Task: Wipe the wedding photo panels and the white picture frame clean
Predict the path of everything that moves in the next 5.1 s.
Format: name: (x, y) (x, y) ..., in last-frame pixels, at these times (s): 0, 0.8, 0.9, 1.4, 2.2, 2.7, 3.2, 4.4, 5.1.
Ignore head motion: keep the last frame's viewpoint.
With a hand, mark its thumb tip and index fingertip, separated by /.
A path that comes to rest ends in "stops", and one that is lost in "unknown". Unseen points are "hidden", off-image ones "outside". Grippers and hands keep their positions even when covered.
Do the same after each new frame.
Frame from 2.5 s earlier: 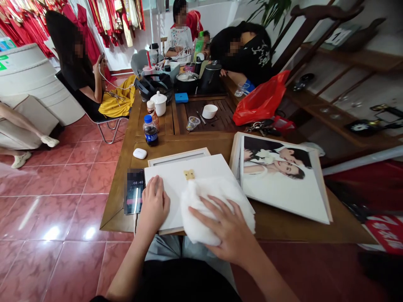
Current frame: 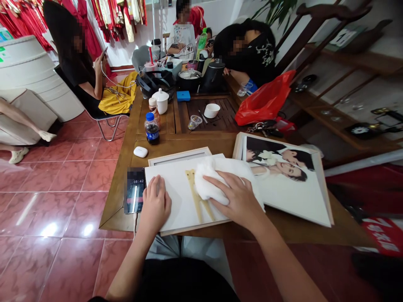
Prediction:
white wiping cloth: (227, 182) (203, 173) (205, 179) (218, 212) (197, 187) (177, 165) (170, 168) (229, 204) (203, 198)
left hand: (165, 193)/(166, 179) (164, 193)/(166, 177) (164, 193)/(166, 177) (164, 193)/(165, 178) (164, 197)/(167, 179) (166, 196)/(170, 186) (166, 195)/(170, 190) (167, 195)/(170, 182) (165, 195)/(170, 182)
right hand: (211, 194)/(204, 177) (188, 192)/(180, 175) (190, 198)/(182, 180) (207, 237)/(191, 213) (181, 207)/(171, 187) (168, 181)/(158, 169) (164, 184)/(154, 174) (216, 232)/(203, 207) (189, 224)/(177, 203)

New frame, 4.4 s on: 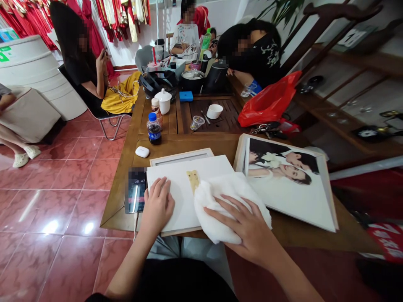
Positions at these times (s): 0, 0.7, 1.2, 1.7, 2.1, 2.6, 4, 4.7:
white wiping cloth: (230, 206) (204, 199) (195, 170) (215, 166) (229, 182) (241, 202) (223, 172) (214, 178)
right hand: (216, 234)/(204, 208) (190, 225)/(178, 203) (180, 186)/(173, 170) (199, 177)/(194, 163) (214, 198)/(208, 181) (223, 217)/(214, 196) (206, 183)/(200, 167) (200, 195)/(193, 178)

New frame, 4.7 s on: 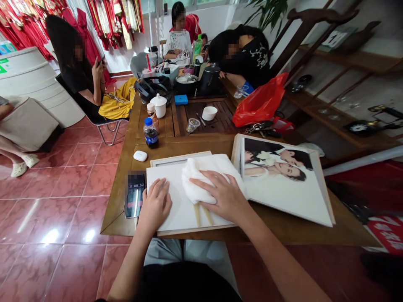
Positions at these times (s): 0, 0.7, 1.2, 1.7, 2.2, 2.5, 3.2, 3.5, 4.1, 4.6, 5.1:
white wiping cloth: (212, 179) (201, 200) (234, 195) (202, 211) (238, 207) (228, 183) (237, 202) (232, 194) (229, 189) (217, 182) (205, 179)
right hand: (199, 196)/(192, 180) (187, 225)/(178, 205) (218, 213)/(210, 194) (188, 243)/(177, 217) (223, 225)/(214, 203) (213, 196)/(204, 180) (220, 218)/(211, 197) (216, 207)/(208, 190) (211, 206)/(205, 188) (203, 199)/(195, 182) (188, 198)/(181, 181)

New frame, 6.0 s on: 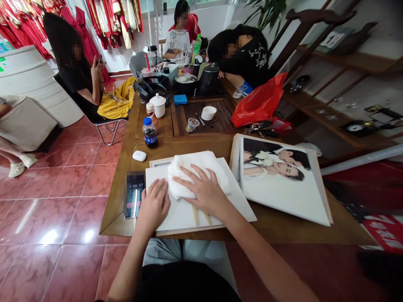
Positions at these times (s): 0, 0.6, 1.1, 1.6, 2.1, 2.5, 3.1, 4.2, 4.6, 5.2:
white wiping cloth: (198, 175) (207, 210) (195, 176) (204, 209) (204, 215) (215, 216) (282, 196) (295, 179) stops
right hand: (183, 195)/(173, 179) (189, 244)/(177, 217) (179, 195)/(171, 180) (186, 240)/(176, 215) (188, 246)/(176, 222) (200, 254)/(189, 222) (280, 218)/(291, 200) (256, 206)/(238, 195) (249, 201)/(233, 194) (254, 207)/(241, 200)

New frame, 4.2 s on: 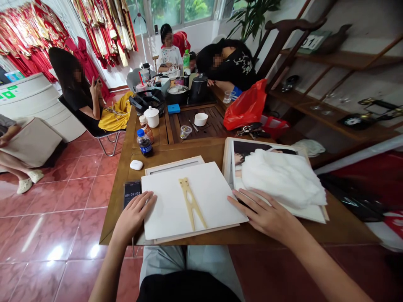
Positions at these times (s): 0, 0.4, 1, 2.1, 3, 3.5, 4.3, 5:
dark wedding photo panel with white back and yellow stand: (190, 198) (190, 197) (191, 199) (207, 221) (277, 188) (195, 190) (189, 193) (188, 194)
left hand: (145, 208)/(156, 196) (146, 208)/(158, 197) (140, 211)/(152, 199) (99, 236)/(112, 217) (215, 197)/(283, 178) (191, 164)/(182, 152) (182, 173)/(176, 168) (182, 174)/(176, 169)
right hand: (250, 207)/(229, 198) (242, 203)/(224, 197) (247, 209)/(232, 203) (287, 225)/(269, 210) (219, 191)/(228, 181) (200, 211)/(195, 218) (196, 215)/(199, 222) (203, 233)/(203, 227)

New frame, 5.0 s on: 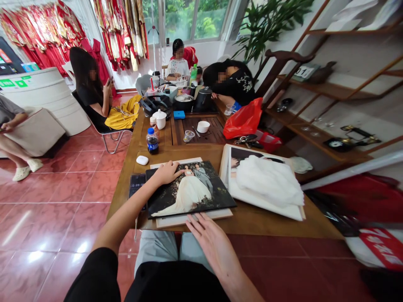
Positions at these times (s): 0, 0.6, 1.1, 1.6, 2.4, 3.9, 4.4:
right hand: (201, 219)/(201, 215) (198, 224)/(202, 210) (197, 228)/(203, 213) (201, 230)/(205, 214) (221, 227)/(209, 210) (289, 195)/(298, 206) (296, 207)/(302, 209)

